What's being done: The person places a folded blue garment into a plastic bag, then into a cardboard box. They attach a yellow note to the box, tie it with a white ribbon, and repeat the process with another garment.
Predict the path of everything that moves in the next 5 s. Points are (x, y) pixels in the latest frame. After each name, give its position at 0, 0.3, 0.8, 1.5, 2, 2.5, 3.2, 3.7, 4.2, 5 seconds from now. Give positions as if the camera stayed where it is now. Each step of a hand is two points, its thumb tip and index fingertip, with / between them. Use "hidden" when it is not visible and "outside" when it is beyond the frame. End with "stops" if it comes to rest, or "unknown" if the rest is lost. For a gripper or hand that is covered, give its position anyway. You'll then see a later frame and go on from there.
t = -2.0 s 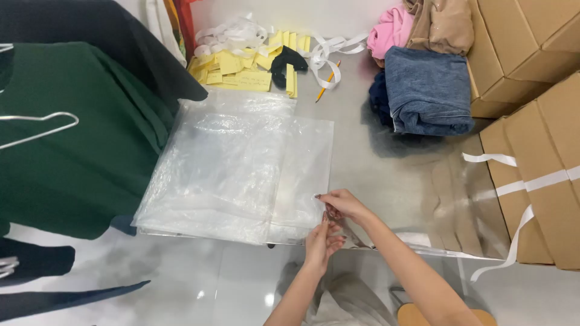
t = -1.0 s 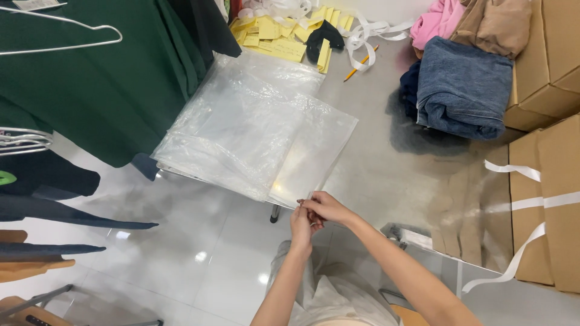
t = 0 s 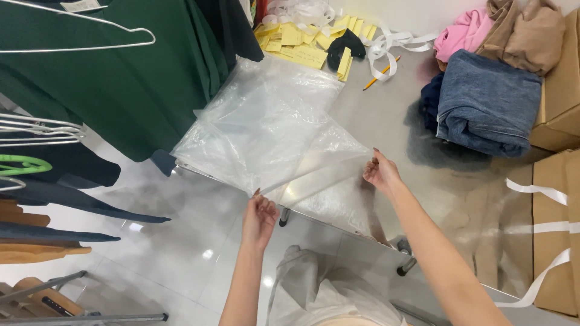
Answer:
clear plastic zip bag: (288, 145) (310, 151) (329, 141) (334, 145) (332, 145) (332, 144) (333, 155) (333, 155) (335, 148) (262, 130)
left hand: (262, 193)/(259, 204) (349, 199)/(355, 204) (239, 154)/(241, 171) (247, 158)/(239, 150) (310, 165)/(309, 145) (271, 149)/(255, 132) (326, 105)/(322, 86) (298, 93)/(281, 81) (271, 108)/(268, 107) (191, 157)/(194, 163)
right hand: (372, 149)/(372, 160) (343, 170)/(347, 174) (408, 170)/(406, 172) (425, 184)/(429, 186) (319, 167)/(320, 150) (399, 176)/(413, 167) (345, 110)/(345, 93) (394, 112)/(408, 103) (415, 172)/(429, 176) (324, 85)/(329, 72)

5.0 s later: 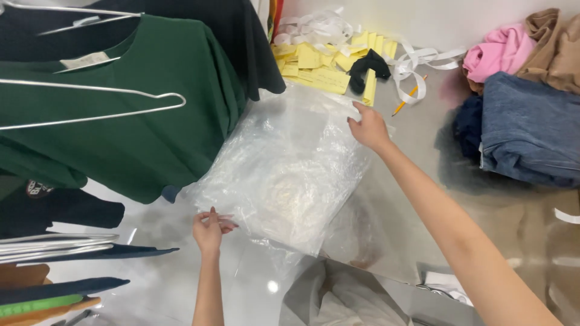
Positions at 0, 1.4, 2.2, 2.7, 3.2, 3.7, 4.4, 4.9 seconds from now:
clear plastic zip bag: (285, 172) (294, 172) (290, 170) (291, 162) (316, 151) stops
left hand: (210, 209)/(213, 214) (206, 208)/(204, 222) (200, 201)/(203, 213) (294, 183)/(291, 166) (297, 184)/(291, 168) (476, 214)/(464, 210) outside outside
right hand: (350, 119)/(354, 103) (365, 133)/(381, 134) (356, 128)/(354, 122) (308, 194)/(314, 165) (354, 244)/(363, 213) outside outside outside

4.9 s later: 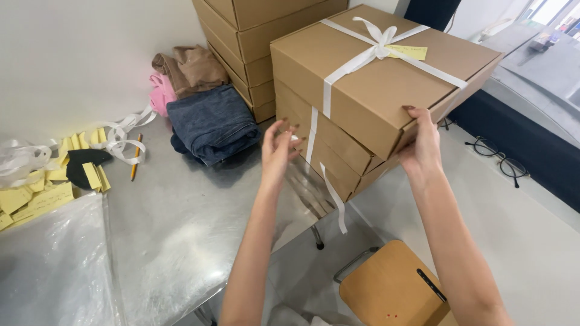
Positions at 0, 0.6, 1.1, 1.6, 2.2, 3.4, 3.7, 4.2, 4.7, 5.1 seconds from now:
flat brown cardboard box: (385, 71) (261, 123) (175, 225) (149, 242) (155, 241) stops
yellow handwritten note: (408, 53) (408, 53) (408, 53) (408, 53) (178, 218) (135, 196) (125, 201) (146, 198) (137, 196) (132, 198)
left hand: (290, 132)/(282, 122) (103, 161)/(152, 151) (99, 302)/(104, 292) (84, 314)/(87, 302) (88, 268)/(84, 255) (116, 201)/(94, 182) (113, 200)/(98, 192) (106, 203)/(91, 194) (98, 205)/(106, 199) (110, 206)/(114, 196)
right hand: (409, 106)/(421, 111) (373, 177)/(366, 173) (276, 216)/(274, 212) (234, 216)/(246, 214) (192, 213)/(189, 196) (139, 196)/(135, 188) (131, 210)/(131, 201) (149, 194)/(150, 194) (141, 189)/(145, 188) (122, 197)/(118, 193)

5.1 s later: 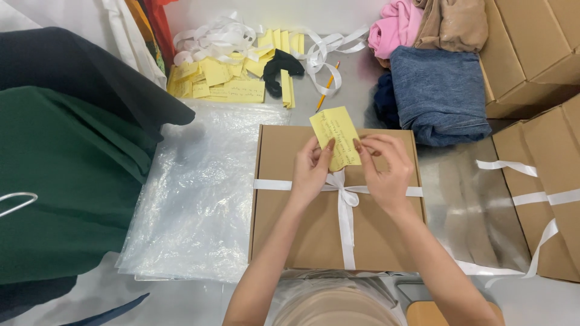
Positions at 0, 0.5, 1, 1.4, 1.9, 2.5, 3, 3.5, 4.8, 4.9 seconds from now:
yellow handwritten note: (336, 138) (328, 143) (317, 148) (307, 145) (299, 115) (296, 114) (295, 116) (295, 111) (287, 84) (289, 85)
left hand: (332, 144)/(335, 132) (284, 136)/(333, 132) (301, 152)/(318, 129) (303, 144)/(304, 139) (304, 132)/(299, 118) (308, 132)/(301, 110) (305, 113)/(304, 120) (301, 105)/(296, 110) (283, 79)/(275, 73) (281, 87)/(280, 81)
right hand: (358, 145)/(360, 140) (330, 162)/(344, 134) (318, 165)/(337, 129) (317, 152)/(323, 140) (315, 129)/(314, 127) (311, 131)/(316, 129) (316, 127)/(320, 128) (306, 127)/(304, 127) (286, 100)/(293, 101) (287, 98)/(292, 100)

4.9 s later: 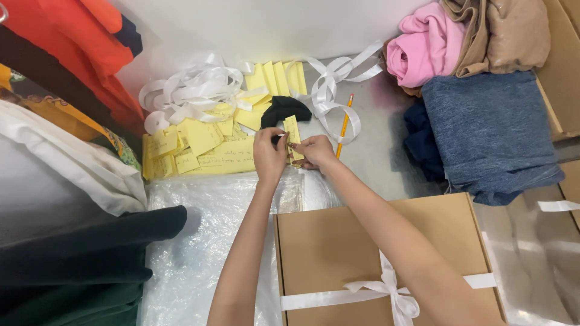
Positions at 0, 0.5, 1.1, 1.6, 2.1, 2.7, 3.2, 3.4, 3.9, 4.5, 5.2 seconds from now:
long white ribbon: (392, 290) (392, 290) (392, 290) (392, 290) (383, 274) (387, 275) (410, 281) (406, 281) (406, 284) (430, 272) outside
left hand: (284, 138)/(282, 133) (280, 156)/(281, 142) (295, 153)/(295, 134) (336, 244)/(348, 227) (359, 271)/(362, 264) (350, 259)/(353, 253) (350, 265)/(351, 255) (348, 262)/(349, 256) (348, 262)/(349, 253) (349, 265)/(353, 259) (319, 277)/(327, 270)
right hand: (292, 145)/(297, 144) (290, 154)/(301, 165) (320, 152)/(316, 143) (413, 253)/(411, 265) (378, 303)/(390, 298) (418, 287)/(413, 283) (469, 284)/(462, 284) (489, 294)/(475, 289) (413, 284)/(424, 267) (435, 249)/(430, 251) outside

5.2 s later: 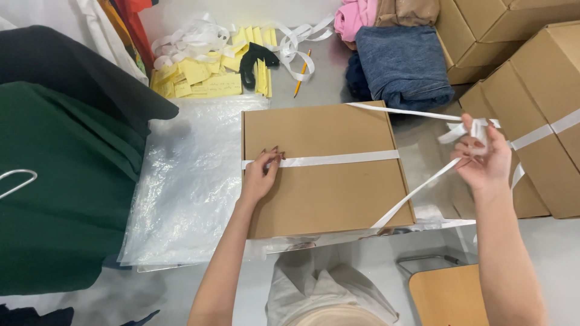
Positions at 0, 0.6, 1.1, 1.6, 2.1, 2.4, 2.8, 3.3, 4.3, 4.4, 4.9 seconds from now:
flat brown cardboard box: (324, 167) (324, 167) (320, 167) (330, 171) (328, 170) (276, 171) (236, 166) (248, 173) (320, 164) stops
long white ribbon: (467, 140) (483, 125) (398, 151) (345, 166) (328, 93) (380, 105) (355, 131) (374, 122) (287, 136) (294, 129) (290, 131)
left hand: (275, 160)/(282, 158) (234, 181)/(235, 175) (255, 183)/(244, 183) (271, 186)/(267, 189) (263, 194)/(251, 188) (197, 200)/(201, 190) (160, 208)/(169, 198) (174, 202)/(184, 195) (310, 163)/(295, 127) (337, 151)/(328, 115) (257, 93)/(285, 96)
right hand: (483, 127)/(479, 125) (513, 114)/(499, 117) (432, 145)/(427, 134) (273, 178)/(278, 173) (283, 68)/(285, 69) (382, 94)/(382, 96) (340, 158)/(352, 126) (384, 115)/(387, 116) (288, 129)/(275, 127) (292, 99)/(280, 91) (325, 146)/(321, 140)

